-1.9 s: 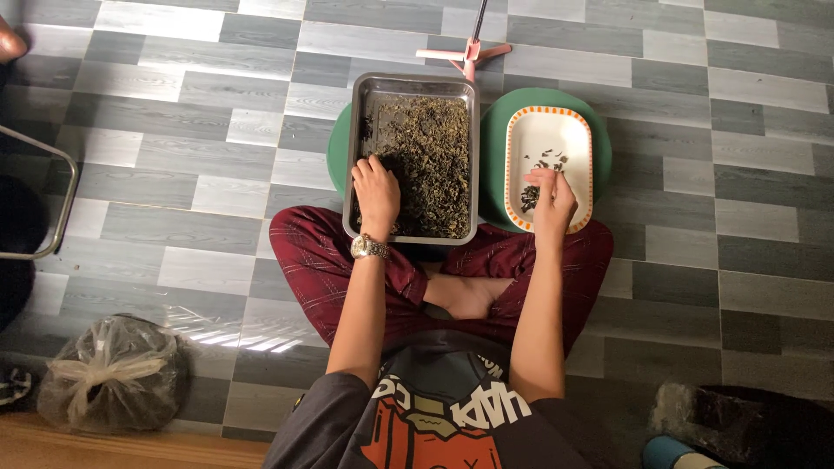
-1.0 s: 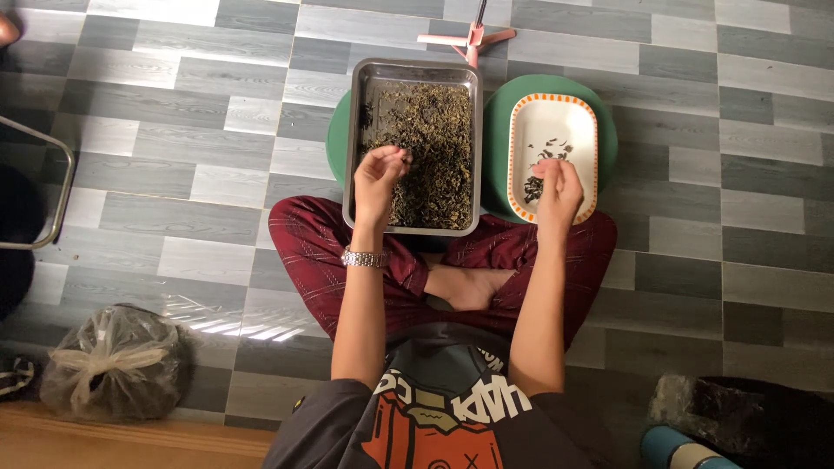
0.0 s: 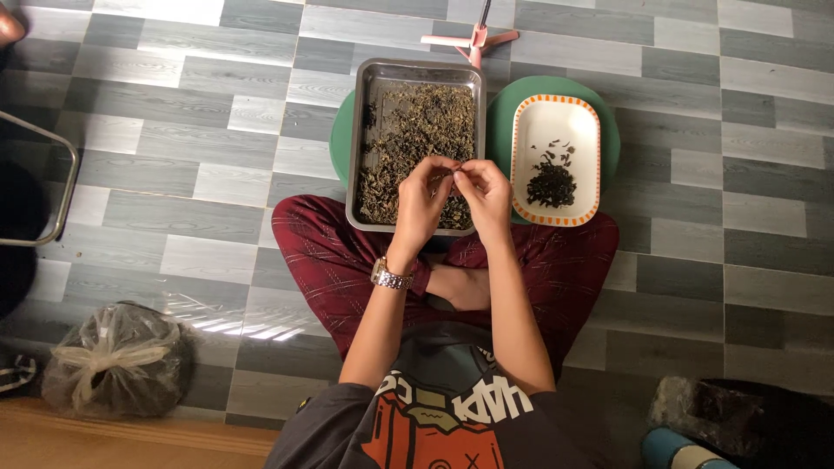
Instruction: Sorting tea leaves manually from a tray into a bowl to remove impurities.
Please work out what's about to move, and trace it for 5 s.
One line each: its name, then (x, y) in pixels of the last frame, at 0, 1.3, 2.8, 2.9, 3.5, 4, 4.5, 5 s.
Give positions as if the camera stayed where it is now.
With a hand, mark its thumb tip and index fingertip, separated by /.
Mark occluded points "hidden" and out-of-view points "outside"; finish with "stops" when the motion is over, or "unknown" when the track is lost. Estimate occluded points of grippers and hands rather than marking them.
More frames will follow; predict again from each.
left hand: (450, 176)/(453, 163) (450, 174)/(446, 167) (415, 157)/(415, 155) (392, 146)/(394, 144) (394, 149)/(389, 141) (395, 156)/(390, 144) stops
right hand: (457, 175)/(460, 167) (457, 177)/(458, 168) (579, 156)/(562, 165) (579, 156)/(562, 166) (570, 160)/(553, 162) (561, 163)/(548, 165) stops

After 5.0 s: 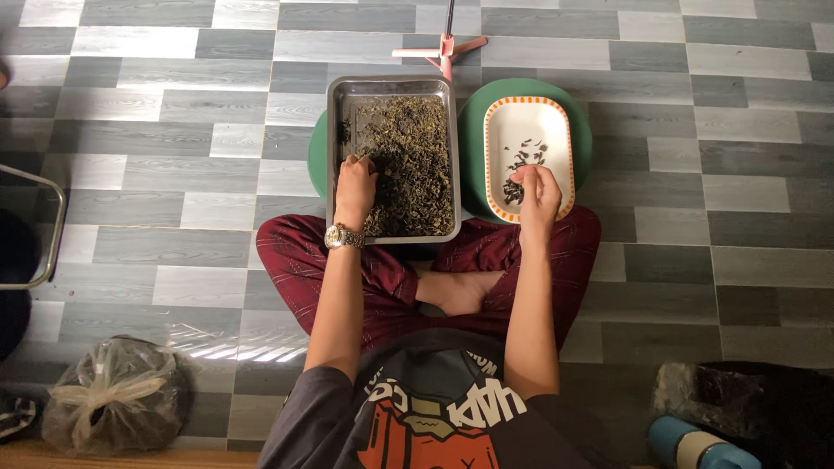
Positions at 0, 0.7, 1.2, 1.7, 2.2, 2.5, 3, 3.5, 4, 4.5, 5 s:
small dark tea leaf piece: hidden (389, 166) (415, 175) (408, 178) (408, 181) (417, 183) (431, 186) (448, 190) (449, 189) hidden hidden
left hand: (375, 175)/(370, 167) (384, 165)/(387, 157) (409, 179)/(412, 167) (404, 182)/(404, 174) (400, 184)/(400, 178) (424, 192)/(423, 181) (440, 207)/(442, 180) (425, 196)/(418, 180) (429, 199)/(422, 190) (451, 203)/(442, 197) (480, 220)/(477, 210)
right hand: (530, 169)/(519, 171) (494, 166)/(484, 170) (427, 183)/(421, 172) (413, 182)/(416, 178) (419, 181)/(415, 177) (439, 178)/(413, 178) (447, 178)/(429, 170) (466, 170)/(442, 164) (467, 169)/(440, 166) (464, 169)/(443, 172) (551, 148)/(535, 169)

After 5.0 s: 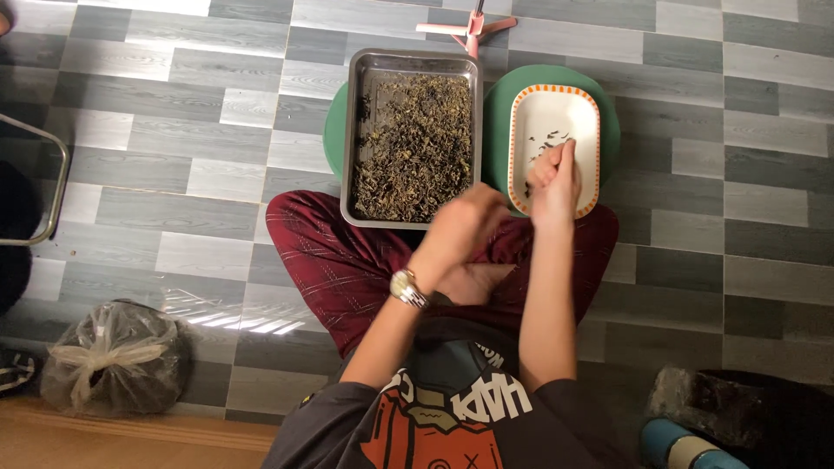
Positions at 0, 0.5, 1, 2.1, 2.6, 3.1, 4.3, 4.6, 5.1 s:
small dark tea leaf piece: hidden hidden hidden (439, 154) (459, 174) (510, 162) hidden hidden hidden
left hand: (501, 212)/(499, 202) (410, 142)/(405, 137) (408, 146)/(408, 143) (438, 154)/(431, 152) (459, 175)/(452, 175) (452, 177)/(448, 182) (395, 120)/(396, 115) (398, 123)/(394, 120) (418, 165)/(414, 158)
right hand: (577, 144)/(559, 164) (552, 151)/(544, 154) (545, 153)/(539, 155) (482, 165)/(484, 160) (458, 184)/(459, 169) (506, 167)/(510, 160) (549, 158)/(550, 154) (546, 159)/(545, 154) (490, 167)/(488, 163)

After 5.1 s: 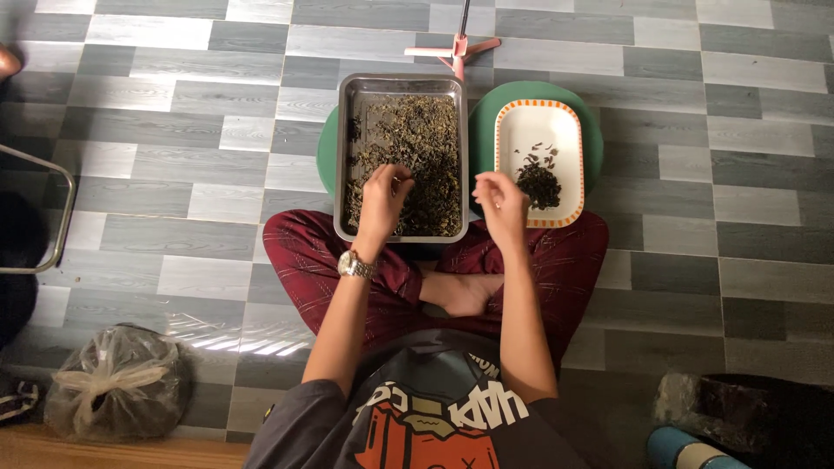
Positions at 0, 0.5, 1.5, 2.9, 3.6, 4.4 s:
small dark tea leaf piece: (410, 179) (442, 199) (471, 195) hidden hidden hidden
left hand: (410, 181)/(406, 175) (439, 209)/(439, 195) (415, 213)/(409, 213) (411, 219)/(405, 218) stops
right hand: (481, 180)/(479, 176) (442, 203)/(444, 197) (475, 193)/(478, 193) (446, 195)/(442, 169) (437, 188)/(434, 166) (435, 183)/(431, 174)

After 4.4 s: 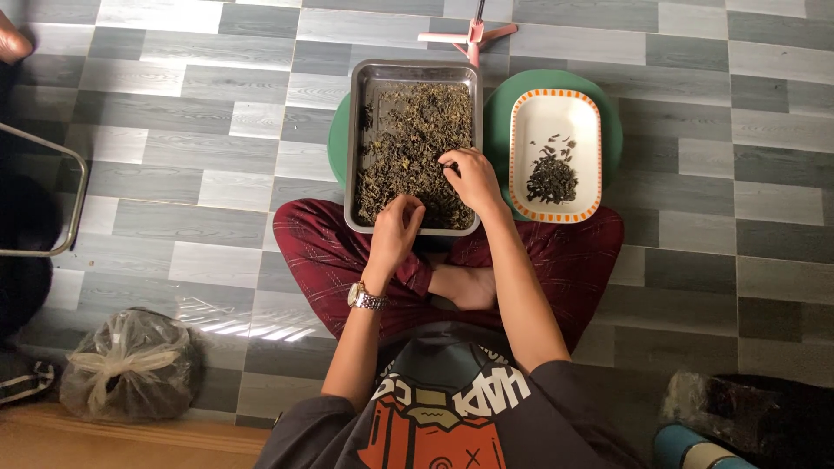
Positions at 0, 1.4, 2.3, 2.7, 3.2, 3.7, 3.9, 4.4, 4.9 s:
small dark tea leaf piece: (443, 165) (441, 169) (563, 151) hidden hidden hidden hidden hidden hidden
left hand: (422, 207)/(416, 206) (425, 202)/(419, 197) (431, 201)/(424, 191) (435, 196)/(427, 183) (436, 195)/(427, 185) (435, 184)/(429, 176) (438, 180)/(431, 169) (435, 180)/(431, 173) (427, 183)/(423, 179)
right hand: (446, 169)/(442, 159) (445, 168)/(443, 163) (565, 152)/(573, 144) (445, 175)/(440, 161) (441, 171)/(441, 160) (444, 165)/(443, 158) (443, 172)/(441, 165) (443, 176)/(444, 167) (449, 178)/(450, 169)

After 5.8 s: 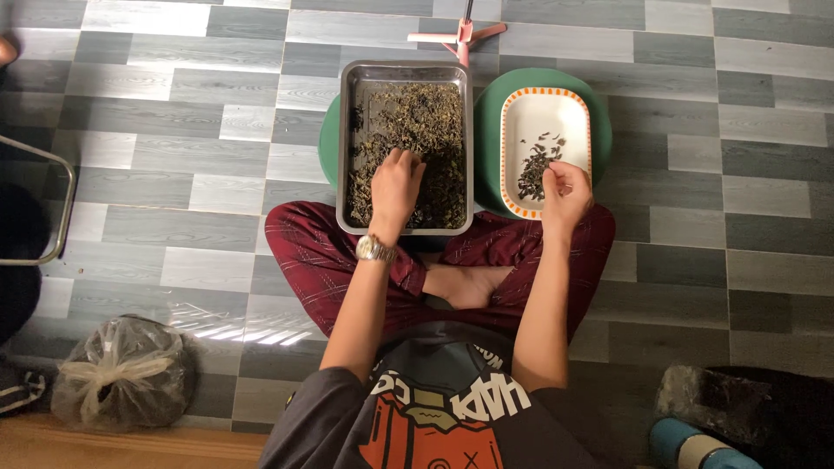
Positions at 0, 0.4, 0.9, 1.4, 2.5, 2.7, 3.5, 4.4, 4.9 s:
small dark tea leaf piece: hidden hidden hidden hidden (427, 159) (434, 165) (442, 177) (460, 183) (547, 164)
left hand: (421, 164)/(413, 164) (422, 165)/(415, 159) (420, 172)/(415, 164) (423, 165)/(422, 159) (415, 162)/(418, 151) (424, 166)/(427, 157) (436, 184)/(439, 167) (434, 179)/(430, 168) (421, 172)/(422, 173)
right hand: (548, 170)/(553, 165) (550, 168)/(552, 164) (545, 167)/(547, 165) (543, 167)/(543, 164) (534, 165)/(535, 163) (507, 165)/(503, 164) (445, 180)/(444, 173) (468, 172)/(466, 170) (542, 167)/(550, 161)

